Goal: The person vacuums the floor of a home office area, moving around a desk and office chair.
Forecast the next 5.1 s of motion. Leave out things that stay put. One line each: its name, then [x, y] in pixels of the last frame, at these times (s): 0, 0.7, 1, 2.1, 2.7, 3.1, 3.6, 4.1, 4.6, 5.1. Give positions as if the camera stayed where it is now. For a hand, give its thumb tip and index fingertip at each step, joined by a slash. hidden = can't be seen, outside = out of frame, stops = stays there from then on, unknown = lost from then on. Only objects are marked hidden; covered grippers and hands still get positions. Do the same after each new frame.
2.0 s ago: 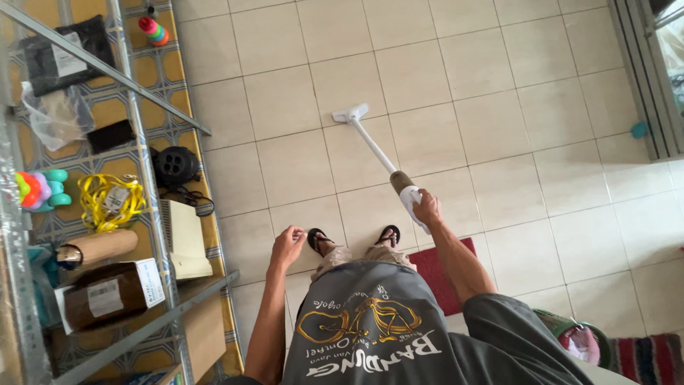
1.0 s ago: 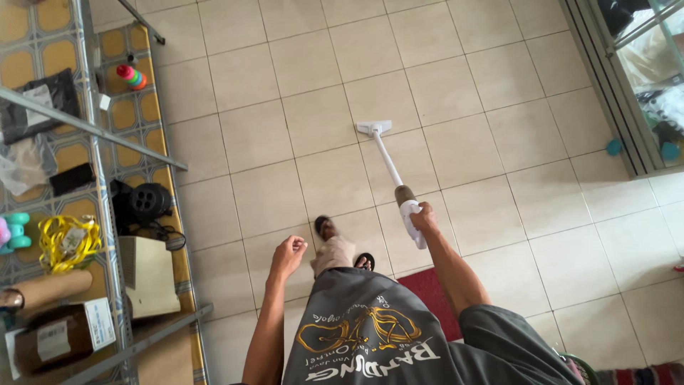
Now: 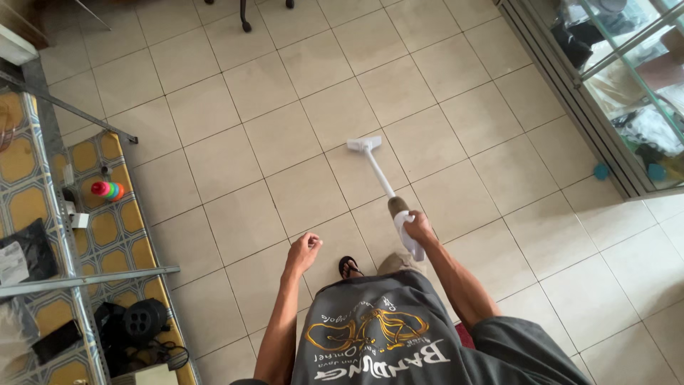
white stick vacuum cleaner: [391, 194] [407, 122] [405, 72] outside outside outside outside outside outside outside
left hand: [321, 242]/[317, 239] [330, 170]/[325, 169] [335, 123]/[328, 121] [334, 10]/[329, 13] outside outside outside outside outside outside
right hand: [403, 220]/[407, 208] [417, 144]/[422, 137] [415, 96]/[421, 91] outside outside outside outside outside outside outside

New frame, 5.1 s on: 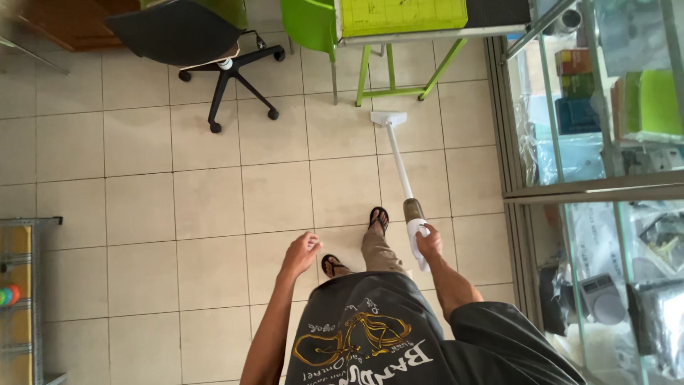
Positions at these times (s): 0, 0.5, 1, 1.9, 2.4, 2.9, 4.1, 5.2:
white stick vacuum cleaner: [408, 195] [409, 162] [405, 160] [413, 178] [409, 196] [402, 178] [380, 195] [325, 181]
left hand: [321, 244]/[316, 238] [338, 221]/[332, 217] [336, 222]/[331, 219] [334, 231]/[328, 227] [331, 247]/[325, 242] [319, 247]/[314, 243] [292, 250]/[288, 245] [237, 234]/[236, 229]
right hand: [414, 227]/[423, 217] [414, 192]/[422, 182] [409, 191]/[417, 181] [415, 209]/[425, 199] [414, 228]/[423, 218] [406, 209]/[415, 199] [382, 227]/[395, 217] [334, 214]/[343, 201]

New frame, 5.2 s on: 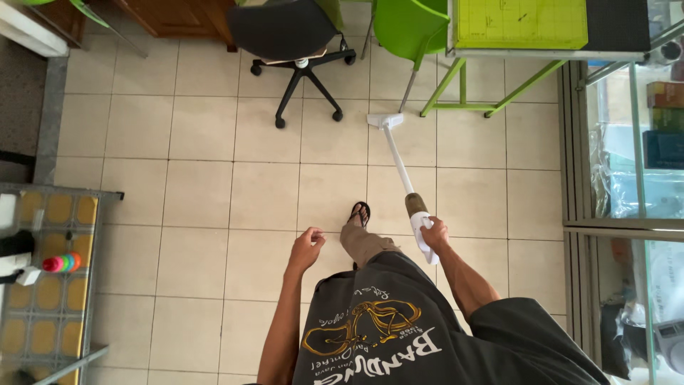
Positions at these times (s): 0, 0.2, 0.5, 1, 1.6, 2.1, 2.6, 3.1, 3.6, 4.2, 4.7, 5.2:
white stick vacuum cleaner: [409, 189] [404, 185] [398, 175] [377, 141] [366, 121] [362, 122] [362, 125] [362, 130] [363, 135] [363, 142] [359, 148] [352, 132]
black office chair with green cushion: [289, 36] [289, 36] [289, 36] [289, 36] [289, 36] [297, 33] [285, 44] [221, 65] [173, 76] [161, 78] stops
left hand: [325, 237]/[321, 232] [315, 218]/[311, 213] [311, 196]/[307, 192] [311, 164]/[307, 159] [306, 79]/[304, 47] [278, 56]/[280, 60] [240, 68]/[241, 71] [176, 99]/[178, 103] [158, 114]/[157, 106] [216, 139]/[219, 118] [273, 158]/[274, 150] [265, 156]/[266, 148]
right hand: [418, 224]/[426, 211] [411, 220]/[420, 208] [406, 210]/[415, 198] [380, 171]/[391, 162] [362, 148]/[376, 145] [353, 149]/[370, 147] [356, 150]/[371, 148] [358, 157]/[373, 153] [360, 162]/[373, 157] [356, 171]/[373, 164] [352, 176]/[368, 168] [342, 159]/[358, 154]

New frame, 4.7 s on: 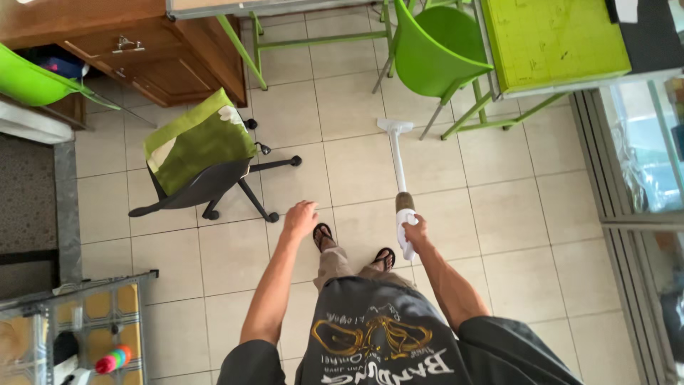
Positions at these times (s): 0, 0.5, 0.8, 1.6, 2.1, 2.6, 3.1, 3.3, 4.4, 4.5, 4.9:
white stick vacuum cleaner: [402, 189] [393, 175] [390, 169] [404, 140] [414, 128] [418, 130] [415, 138] [407, 147] [364, 180] [367, 179] [373, 181]
left hand: [317, 213]/[316, 204] [312, 214]/[311, 204] [301, 213]/[300, 203] [314, 190]/[313, 182] [325, 181]/[323, 173] [328, 174]/[326, 167] [330, 170]/[330, 163] [323, 170]/[323, 162] [359, 217]/[362, 215] [366, 220]/[365, 218] [374, 213]/[371, 210]
right hand: [400, 220]/[413, 208] [388, 204]/[401, 196] [380, 195]/[394, 188] [392, 167]/[406, 160] [404, 155]/[418, 149] [406, 162]/[422, 154] [406, 170]/[421, 162] [397, 179]/[412, 173] [340, 208]/[354, 193] [340, 206]/[352, 190] [347, 214]/[351, 196]

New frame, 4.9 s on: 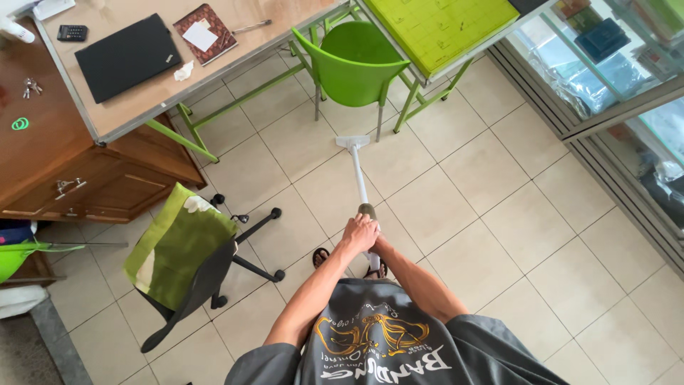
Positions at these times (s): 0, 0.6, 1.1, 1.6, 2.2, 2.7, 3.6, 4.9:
white stick vacuum cleaner: [363, 201] [365, 200] [369, 167] [368, 143] [373, 149] [378, 136] [370, 166] [375, 181]
left hand: [378, 230]/[374, 228] [379, 226]/[376, 224] [351, 205]/[345, 207] [311, 209]/[307, 205] [312, 200]/[309, 198] [305, 208]/[302, 204] [313, 223]/[309, 219] [327, 240]/[323, 238]
right hand: [354, 241]/[350, 224] [356, 236]/[353, 220] [371, 198]/[378, 184] [370, 172]/[377, 160] [362, 176]/[375, 167] [368, 162]/[379, 157] [363, 196]/[369, 192] [386, 211]/[392, 197]

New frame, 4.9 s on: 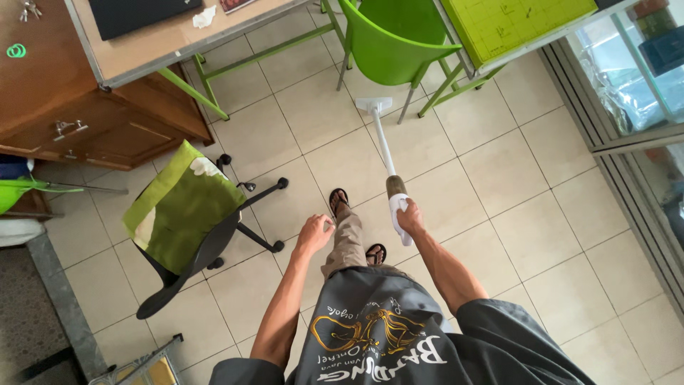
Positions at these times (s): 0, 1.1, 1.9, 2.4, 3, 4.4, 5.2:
white stick vacuum cleaner: [391, 172] [377, 138] [388, 170] [386, 191] [380, 162] [384, 131] [391, 172]
left hand: [333, 227]/[329, 223] [328, 216]/[324, 213] [331, 225]/[326, 221] [324, 234]/[327, 228] [325, 217]/[321, 209] [320, 196]/[317, 190] [335, 225]/[330, 219]
right hand: [397, 205]/[406, 192] [383, 167]/[389, 155] [392, 201]/[401, 188] [387, 223]/[398, 210] [379, 193]/[389, 183] [383, 160]/[394, 151] [401, 202]/[408, 188]

